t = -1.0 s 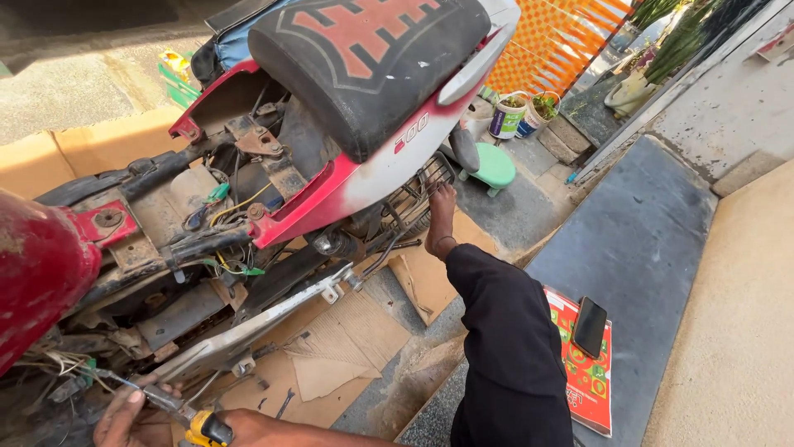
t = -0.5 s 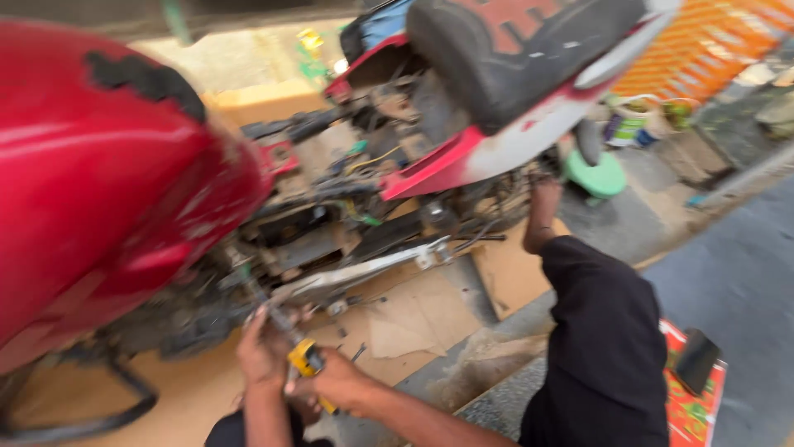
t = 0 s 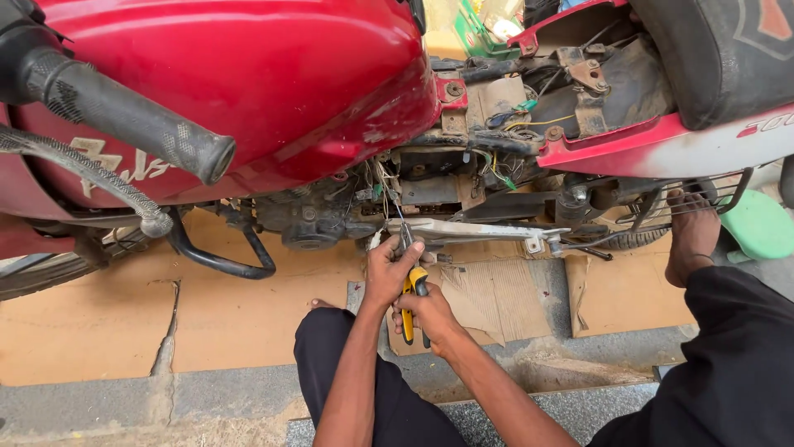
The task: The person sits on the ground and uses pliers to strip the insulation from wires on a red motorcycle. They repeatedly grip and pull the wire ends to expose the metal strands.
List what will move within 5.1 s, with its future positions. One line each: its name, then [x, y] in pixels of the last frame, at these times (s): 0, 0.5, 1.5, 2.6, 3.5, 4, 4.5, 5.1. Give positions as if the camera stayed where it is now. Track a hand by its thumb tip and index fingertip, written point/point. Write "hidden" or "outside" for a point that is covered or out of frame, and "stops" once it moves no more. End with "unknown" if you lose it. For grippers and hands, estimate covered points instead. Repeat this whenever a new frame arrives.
yellow and black pliers: [413, 281] [418, 283] [424, 285] [427, 279] [434, 249] [433, 247] [437, 252] [422, 258]
left hand: [421, 245]/[422, 244] [422, 243]/[424, 253] [403, 237]/[408, 230] [390, 226]/[388, 220] [397, 231]/[395, 227] [397, 234]/[393, 229] [400, 237]/[398, 226] [395, 229]/[408, 228]
right hand: [399, 302]/[398, 301] [403, 300]/[404, 299] [416, 304]/[408, 289] [420, 296]/[417, 284] [443, 267]/[441, 232] [453, 262]/[441, 226] [445, 267]/[450, 245] [427, 280]/[437, 262]

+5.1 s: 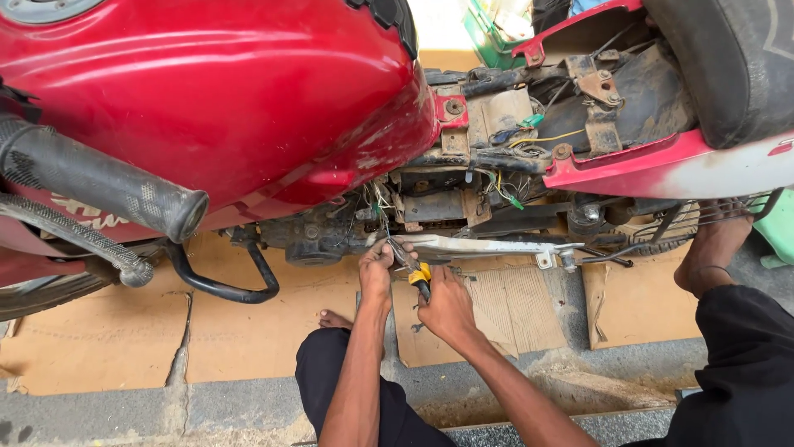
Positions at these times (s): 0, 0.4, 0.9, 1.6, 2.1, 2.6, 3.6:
left hand: [390, 244]/[403, 242] [387, 243]/[399, 242] [389, 241]/[398, 239] [396, 244]/[395, 240] [379, 246]/[382, 243] stops
right hand: [424, 297]/[434, 278] [417, 293]/[434, 284] [421, 290]/[432, 282] [416, 288]/[423, 289] [416, 288]/[428, 280] [419, 282]/[435, 270] [418, 284]/[430, 269]

